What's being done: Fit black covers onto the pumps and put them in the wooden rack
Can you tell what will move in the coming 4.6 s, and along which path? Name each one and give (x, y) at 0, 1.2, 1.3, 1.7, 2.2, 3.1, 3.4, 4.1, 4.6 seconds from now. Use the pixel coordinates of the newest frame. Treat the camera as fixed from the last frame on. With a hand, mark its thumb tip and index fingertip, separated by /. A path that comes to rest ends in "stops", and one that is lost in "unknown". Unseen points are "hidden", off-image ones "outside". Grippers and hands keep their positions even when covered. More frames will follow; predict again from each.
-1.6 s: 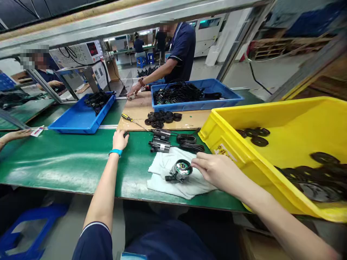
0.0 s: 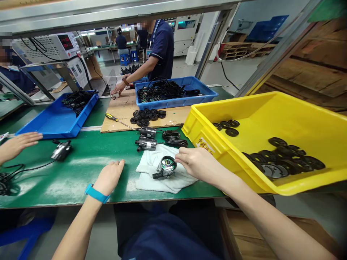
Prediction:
left hand: (114, 173)/(123, 166) (180, 171)/(171, 154) (179, 171)/(170, 154) (179, 169)/(170, 153) (176, 170)/(168, 159) (176, 168)/(169, 161) (175, 167)/(169, 159) (175, 168)/(169, 157) (176, 170)/(167, 156)
right hand: (177, 157)/(181, 163) (179, 157)/(182, 163) (179, 157)/(181, 163) (180, 158)/(180, 163) (178, 159)/(177, 164) (179, 161)/(176, 164) (184, 179)/(173, 171) (177, 158)/(166, 156) (170, 160)/(163, 157)

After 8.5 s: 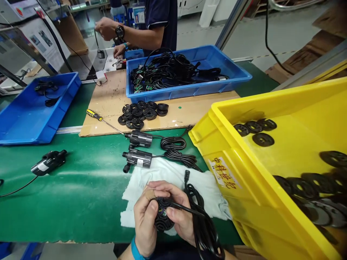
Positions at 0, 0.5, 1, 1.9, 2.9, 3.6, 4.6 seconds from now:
round black patterned cover: (163, 214) (161, 210) (161, 209) (158, 206) (160, 212) (158, 212) (161, 215)
black pump with coiled cable: (163, 217) (160, 215) (160, 220) (158, 216) (159, 218) (157, 220) (160, 222)
left hand: (155, 200)/(166, 198) (153, 194)/(166, 194) (159, 207)/(165, 193) (156, 201)/(165, 189) (157, 194)/(168, 195) (160, 214)/(166, 197) (158, 194)/(168, 196)
right hand: (167, 208)/(157, 189) (165, 204)/(156, 188) (161, 216)/(153, 189) (159, 203)/(150, 184) (162, 203)/(152, 186) (156, 216)/(151, 185) (159, 205)/(151, 185)

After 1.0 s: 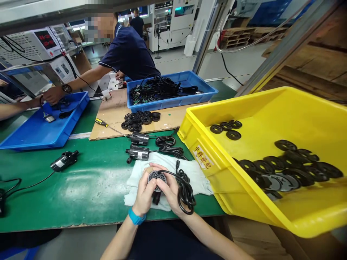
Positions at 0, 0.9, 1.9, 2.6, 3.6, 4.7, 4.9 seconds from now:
left hand: (155, 177)/(160, 171) (153, 174)/(159, 168) (154, 170)/(162, 172) (157, 182)/(161, 174) (154, 169)/(162, 173) (153, 170)/(163, 175) (153, 170)/(161, 178)
right hand: (157, 179)/(151, 167) (156, 175)/(149, 165) (158, 176)/(150, 166) (154, 182)/(149, 165) (155, 174)/(150, 164) (175, 238)/(163, 213) (163, 177)/(153, 172)

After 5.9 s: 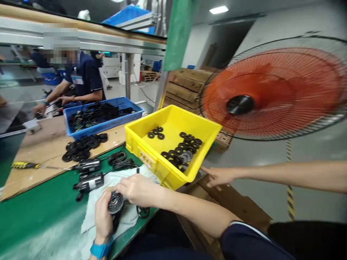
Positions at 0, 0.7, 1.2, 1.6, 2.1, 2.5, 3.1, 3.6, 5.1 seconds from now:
round black patterned cover: (115, 202) (112, 204) (110, 206) (113, 203) (114, 209) (119, 208) (112, 210) (114, 214) hidden
black pump with coiled cable: (116, 207) (106, 208) (104, 210) (113, 209) (113, 211) (117, 203) (116, 201) (120, 197) (161, 185)
left hand: (110, 192)/(117, 191) (112, 201)/(105, 196) (111, 199)/(106, 194) (91, 197)/(118, 193) (96, 197)/(118, 191) (103, 199)/(123, 194) (93, 200)/(116, 195) (94, 204)/(117, 196) (92, 197)/(109, 190)
right hand: (122, 191)/(120, 191) (121, 188)/(121, 193) (121, 190)/(121, 194) (121, 191)/(115, 192) (121, 200)/(115, 194) (126, 215)/(132, 196) (134, 203)/(135, 188) (137, 205)/(138, 191) (136, 225)/(128, 215)

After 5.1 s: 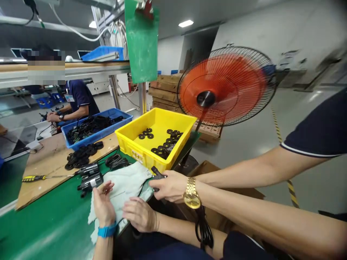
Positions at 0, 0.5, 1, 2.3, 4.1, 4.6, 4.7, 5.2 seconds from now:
black pump with coiled cable: (158, 178) (158, 178) (158, 178) (142, 212) hidden hidden hidden hidden
left hand: (94, 188)/(108, 184) (95, 188)/(110, 185) (96, 188)/(111, 185) (151, 223)/(144, 201) unknown

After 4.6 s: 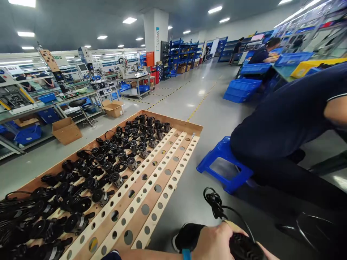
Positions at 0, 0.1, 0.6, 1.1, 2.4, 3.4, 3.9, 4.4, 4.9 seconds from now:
round black patterned cover: (245, 248) (232, 241) outside outside outside outside outside outside outside
black pump with coiled cable: (244, 251) (230, 246) outside outside outside outside outside outside outside
left hand: outside/(246, 238) outside/(232, 230) outside/(120, 237) outside outside outside outside outside outside

